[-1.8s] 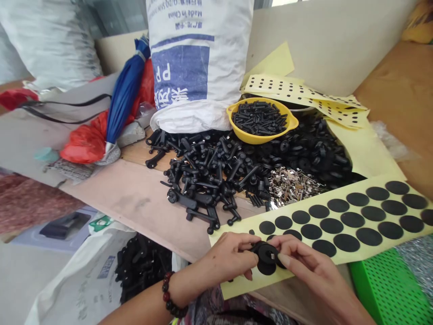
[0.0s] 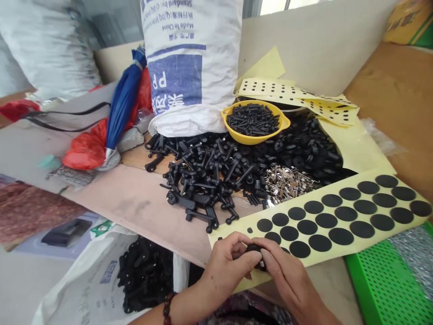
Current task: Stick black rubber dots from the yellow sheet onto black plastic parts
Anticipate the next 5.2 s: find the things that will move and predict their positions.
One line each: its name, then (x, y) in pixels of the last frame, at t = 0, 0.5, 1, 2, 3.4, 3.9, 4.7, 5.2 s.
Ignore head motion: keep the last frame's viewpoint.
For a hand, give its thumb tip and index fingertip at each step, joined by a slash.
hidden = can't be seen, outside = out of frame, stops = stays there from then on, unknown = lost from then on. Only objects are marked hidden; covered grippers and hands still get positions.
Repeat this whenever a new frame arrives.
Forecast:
black plastic lever part: (201, 218) (201, 218) (201, 218) (206, 217) (244, 236) (250, 246) (253, 248) (255, 250)
black rubber dot: hidden (257, 245) (257, 245) (256, 255) (263, 251) (267, 257) (275, 252) (267, 252)
left hand: (262, 254)/(256, 249) (191, 273)/(200, 262) (261, 271)/(255, 252) (198, 226)/(208, 217) (240, 264)/(243, 255) (241, 253)/(244, 257) (251, 266)/(261, 244) (250, 263)/(260, 244)
right hand: (263, 253)/(249, 247) (270, 247)/(263, 245) (268, 248)/(263, 247) (268, 254)/(271, 265) (271, 248)/(279, 261) (276, 254)/(284, 267) (285, 250)/(292, 266) (275, 249)/(283, 263)

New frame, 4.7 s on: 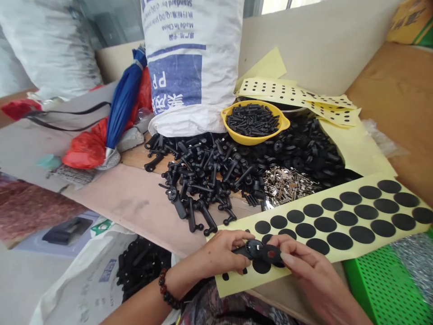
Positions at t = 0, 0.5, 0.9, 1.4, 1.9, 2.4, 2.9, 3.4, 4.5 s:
black rubber dot: (272, 254) (264, 254) (262, 255) (261, 255) (261, 257) (261, 261) (261, 260) (259, 263) hidden
left hand: (247, 267)/(258, 245) (247, 265)/(258, 245) (245, 266)/(258, 247) (244, 267)/(258, 251) (248, 264)/(257, 250) (253, 260)/(257, 249) (261, 260)/(262, 254) (270, 264)/(260, 253) (235, 297)/(235, 288)
right hand: (281, 252)/(289, 268) (272, 251)/(280, 265) (271, 253)/(278, 267) (270, 255)/(276, 267) (269, 255)/(277, 269) (266, 258)/(274, 271) (266, 262)/(274, 274) (283, 270)/(267, 268) (275, 274)/(267, 269)

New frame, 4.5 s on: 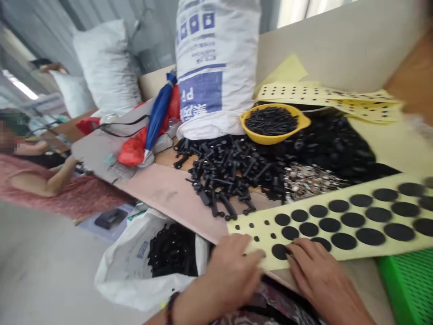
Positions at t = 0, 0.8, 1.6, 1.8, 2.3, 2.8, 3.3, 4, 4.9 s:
black plastic lever part: (228, 206) (228, 206) (232, 194) (236, 191) (268, 216) (269, 236) (270, 234) (273, 236) (276, 235)
black rubber dot: (280, 252) (278, 251) (287, 242) (290, 239) (296, 233) (295, 231) (287, 231) (285, 235) (283, 238)
left hand: (252, 264)/(253, 260) (282, 270)/(276, 261) (243, 202)/(245, 200) (234, 186)/(233, 183) (255, 211)/(256, 211) (278, 236)/(282, 227) (269, 230)/(285, 229) (270, 221)/(286, 236) (280, 235)/(281, 235)
right hand: (292, 257)/(285, 253) (289, 252)/(290, 261) unknown

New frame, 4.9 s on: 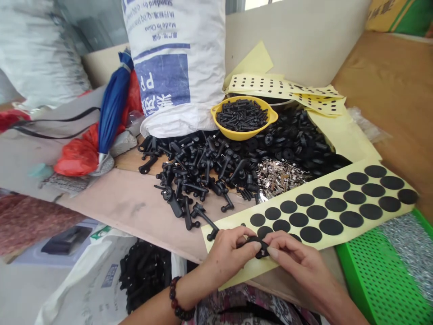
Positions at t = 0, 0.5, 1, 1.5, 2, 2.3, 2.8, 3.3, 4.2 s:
black plastic lever part: (206, 219) (206, 219) (206, 219) (206, 219) (206, 219) (206, 219) (206, 219) (206, 219) (224, 228)
left hand: (258, 246)/(258, 243) (254, 245)/(253, 243) (257, 255)/(258, 248) (158, 261)/(166, 248) (270, 264)/(269, 259) (269, 264)/(269, 257) (268, 266)/(268, 259) (244, 257)/(249, 248) (220, 238)/(230, 223)
right hand: (268, 250)/(274, 260) (272, 246)/(264, 250) (262, 249)/(248, 242) (280, 251)/(274, 247) (284, 251)/(279, 252) (284, 245)/(280, 247) (283, 252)/(284, 260) (285, 260)/(284, 266) (279, 248)/(287, 262)

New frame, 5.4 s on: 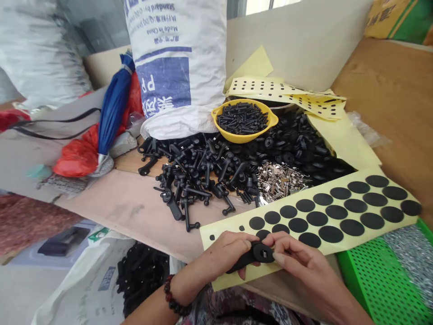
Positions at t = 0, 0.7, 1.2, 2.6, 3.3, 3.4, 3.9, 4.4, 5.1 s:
black rubber dot: (264, 254) (262, 255) (261, 255) (254, 254) hidden hidden hidden hidden hidden
black rubber dot: (263, 235) (263, 235) (263, 235) (263, 235) (263, 235) (263, 235) (263, 235) (263, 235) (257, 242)
left hand: (250, 247)/(268, 256) (250, 246)/(267, 259) (256, 252)/(269, 252) (255, 247)/(256, 245) (159, 261)/(166, 253) (190, 263)/(197, 253) (258, 262)/(255, 250) stops
right hand: (273, 252)/(281, 264) (270, 253)/(279, 266) (269, 254)/(277, 265) (276, 248)/(266, 248) (274, 239)/(267, 236) (274, 237)/(267, 235) (271, 241)/(266, 239) (269, 240)/(265, 242) (266, 244)/(268, 254)

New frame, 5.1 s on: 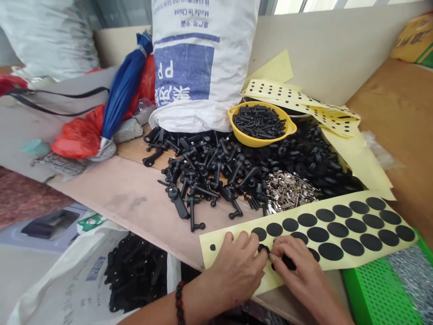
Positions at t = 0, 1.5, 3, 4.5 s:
black plastic lever part: hidden (239, 212) (260, 253) (262, 251)
black rubber dot: (265, 250) (288, 248) (273, 255) (272, 256)
left hand: (265, 272)/(260, 261) (241, 218)/(225, 188) (256, 251)/(267, 245) (276, 255)/(271, 250)
right hand: (274, 253)/(276, 264) (297, 252)/(296, 262) (283, 254)/(288, 269) (280, 260)/(285, 271)

